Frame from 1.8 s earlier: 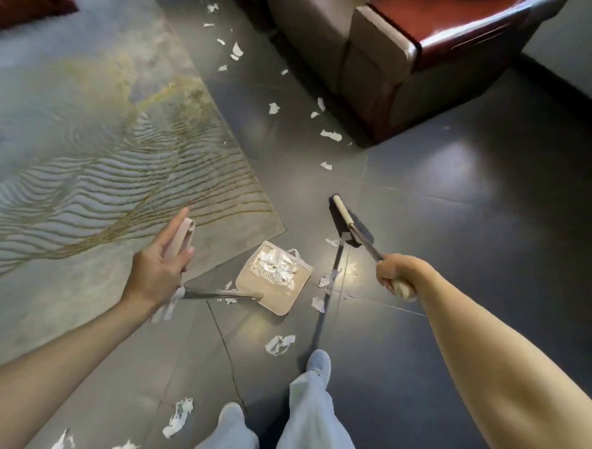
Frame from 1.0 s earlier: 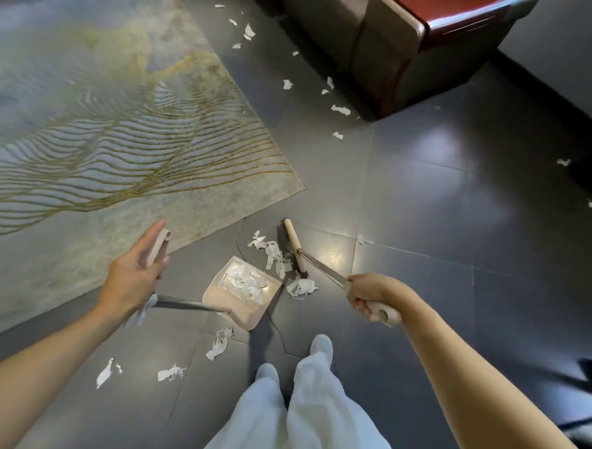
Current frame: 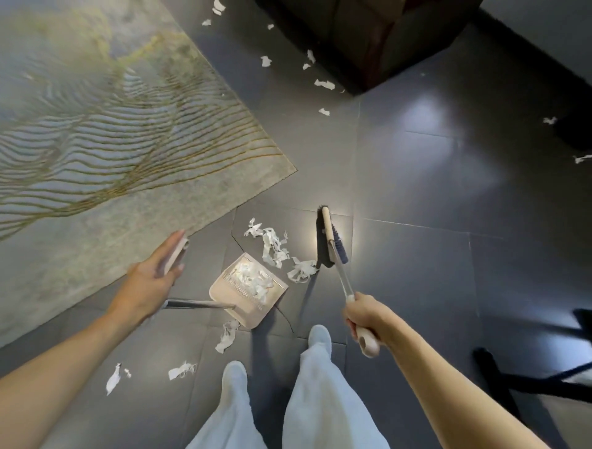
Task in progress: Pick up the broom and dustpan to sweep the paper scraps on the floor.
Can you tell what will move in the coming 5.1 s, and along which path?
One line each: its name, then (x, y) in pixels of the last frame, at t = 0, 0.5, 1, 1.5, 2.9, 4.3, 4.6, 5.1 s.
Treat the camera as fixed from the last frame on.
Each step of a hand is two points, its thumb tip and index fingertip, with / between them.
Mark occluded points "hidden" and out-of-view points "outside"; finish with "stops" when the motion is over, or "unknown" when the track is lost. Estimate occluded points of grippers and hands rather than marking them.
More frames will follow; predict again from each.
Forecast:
broom with metal shaft and cream grip: (339, 268) (245, 280) (254, 227) (258, 258) (264, 327) outside outside outside
beige long-handled dustpan: (247, 292) (177, 309) (185, 292) (201, 280) (209, 303) outside outside outside
bunch of white paper scraps: (252, 280) (191, 294) (193, 281) (212, 265) (220, 281) outside outside outside
large crumpled white paper scrap: (302, 269) (213, 292) (226, 269) (234, 263) hidden hidden hidden hidden
left hand: (181, 262)/(183, 230) (129, 267)/(118, 228) (128, 268)/(117, 229) (147, 249)/(133, 212) (188, 241)/(192, 207) outside outside outside
right hand: (354, 318)/(349, 321) (259, 329)/(254, 327) (284, 262)/(280, 258) (310, 297)/(289, 274) (305, 407)/(292, 360) outside outside outside

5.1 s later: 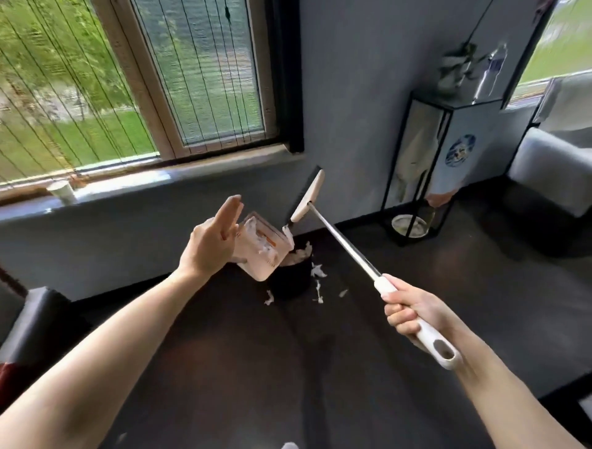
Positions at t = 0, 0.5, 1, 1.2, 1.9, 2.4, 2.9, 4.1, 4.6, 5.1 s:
broom with metal shaft and cream grip: (347, 245) (345, 218) (351, 224) (354, 222) (349, 231) (360, 232) (370, 256) outside hidden hidden
beige long-handled dustpan: (259, 248) (266, 203) (284, 213) (284, 212) (288, 214) (287, 194) (288, 201) outside hidden hidden
bunch of white paper scraps: (264, 242) (283, 215) (296, 226) (297, 225) (301, 232) (301, 232) (301, 232) hidden hidden hidden
left hand: (234, 226)/(235, 194) (294, 242)/(307, 228) (310, 273)/(315, 237) (310, 261)/(318, 227) (309, 302)/(322, 283) (292, 319)/(305, 301) (316, 251)/(325, 224) outside unknown
right hand: (379, 295)/(370, 274) (365, 256)/(362, 239) (371, 263)/(371, 247) (373, 262)/(373, 246) (371, 268)/(369, 255) (382, 269)/(378, 255) (387, 290)/(385, 277) unknown

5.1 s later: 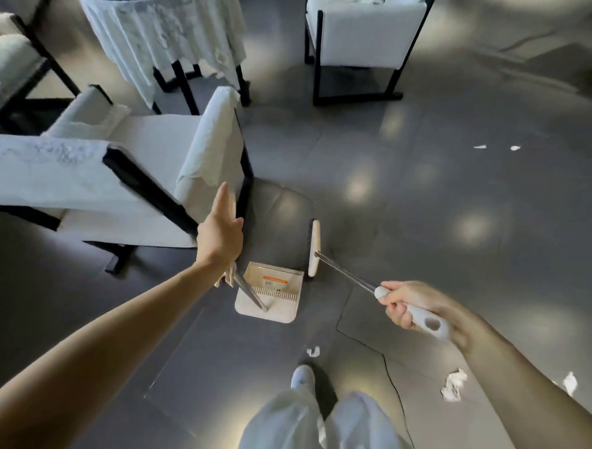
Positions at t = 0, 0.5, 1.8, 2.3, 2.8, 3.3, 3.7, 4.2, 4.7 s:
broom with metal shaft and cream grip: (348, 274) (487, 143) outside (562, 44) outside outside (525, 142) (469, 186) (403, 253)
beige long-handled dustpan: (269, 293) (424, 146) (562, 28) (550, 24) (582, 25) outside outside (569, 170) (561, 258)
left hand: (234, 217)/(221, 180) (410, 94)/(411, 67) (546, 15)/outside (554, 10)/(567, 1) (585, 15)/outside outside outside outside outside
right hand: (381, 303)/(375, 284) (507, 167)/(511, 156) outside (576, 47)/(570, 56) (583, 44)/(591, 53) (555, 90)/(565, 105) (493, 120)/(494, 131) (459, 160)/(452, 174) (403, 221)/(398, 229)

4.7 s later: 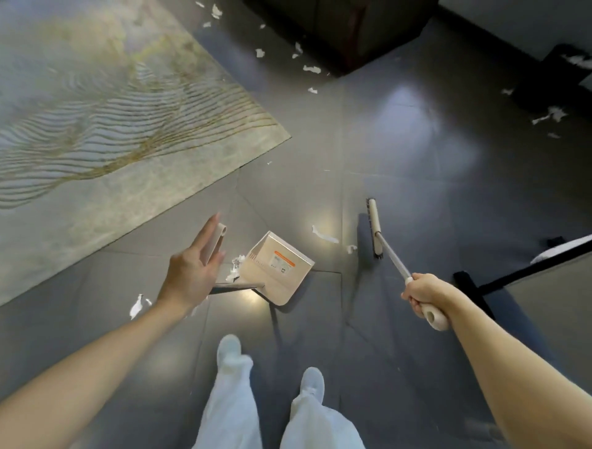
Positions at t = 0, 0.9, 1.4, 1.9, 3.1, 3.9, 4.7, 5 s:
broom with metal shaft and cream grip: (393, 256) (137, 307) (36, 323) (180, 257) (240, 99) (129, 191) outside outside
beige long-handled dustpan: (275, 269) (30, 326) outside (32, 249) (160, 111) (15, 181) outside outside
long crumpled white paper scrap: (236, 268) (236, 268) (236, 268) (236, 268) (236, 268) (236, 268) (108, 331) (74, 346)
left hand: (222, 249)/(215, 210) outside outside outside (116, 103)/(110, 70) outside outside outside
right hand: (408, 297)/(404, 292) (143, 354)/(148, 352) (44, 376)/(54, 365) (174, 299)/(184, 293) (249, 118)/(249, 123) (130, 219)/(142, 213) outside outside

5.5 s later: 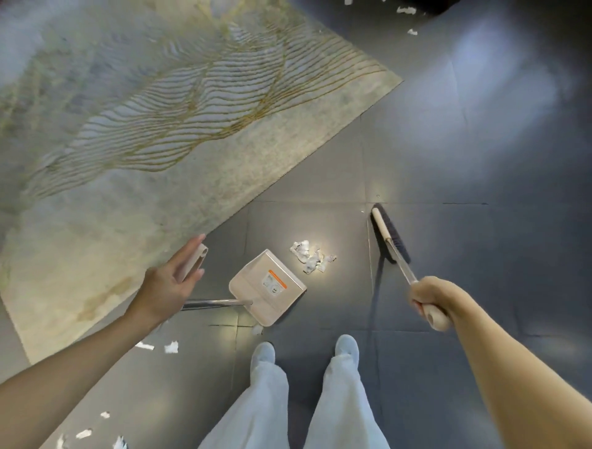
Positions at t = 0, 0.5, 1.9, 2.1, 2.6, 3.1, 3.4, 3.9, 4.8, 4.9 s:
broom with metal shaft and cream grip: (401, 262) (267, 288) (408, 163) (393, 135) (363, 181) (338, 227) (301, 316) (284, 431) outside outside
beige long-handled dustpan: (266, 288) (228, 281) (333, 209) (332, 194) (329, 188) (291, 263) (226, 396) outside outside outside
left hand: (202, 268)/(200, 233) (197, 235)/(197, 204) (285, 177)/(276, 146) (286, 163)/(275, 132) (289, 149)/(280, 121) (242, 232)/(226, 200) (162, 368)/(136, 332) outside outside outside
right hand: (421, 306)/(417, 309) (281, 346)/(280, 342) (440, 192)/(437, 199) (424, 162)/(419, 167) (408, 210)/(395, 207) (404, 257)/(389, 243) (360, 357)/(351, 339) outside outside outside

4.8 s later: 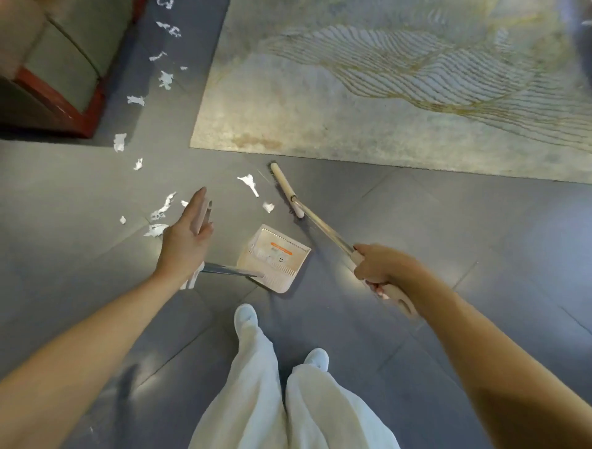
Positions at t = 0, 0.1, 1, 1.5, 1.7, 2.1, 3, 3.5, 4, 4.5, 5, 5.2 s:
broom with metal shaft and cream grip: (326, 230) (311, 213) (229, 167) (233, 133) (229, 135) (135, 172) outside outside outside outside outside outside
beige long-handled dustpan: (273, 259) (254, 249) (193, 184) (168, 188) (155, 193) (82, 217) outside outside outside outside outside outside
tapered white paper scrap: (249, 183) (249, 183) (174, 167) hidden hidden hidden hidden hidden hidden hidden hidden hidden
twisted white paper strip: (163, 206) (163, 206) (163, 206) (163, 206) (163, 206) (163, 206) (163, 206) (163, 206) (163, 206) outside hidden hidden
left hand: (210, 224)/(202, 186) (196, 219)/(186, 183) (161, 149)/(147, 122) (121, 187)/(99, 151) (92, 196)/(68, 157) outside outside outside outside outside outside outside
right hand: (364, 273)/(355, 265) (346, 257)/(338, 249) (280, 181)/(265, 177) (258, 154)/(260, 156) (252, 151)/(255, 154) (157, 195)/(160, 196) (18, 229)/outside outside outside outside outside outside

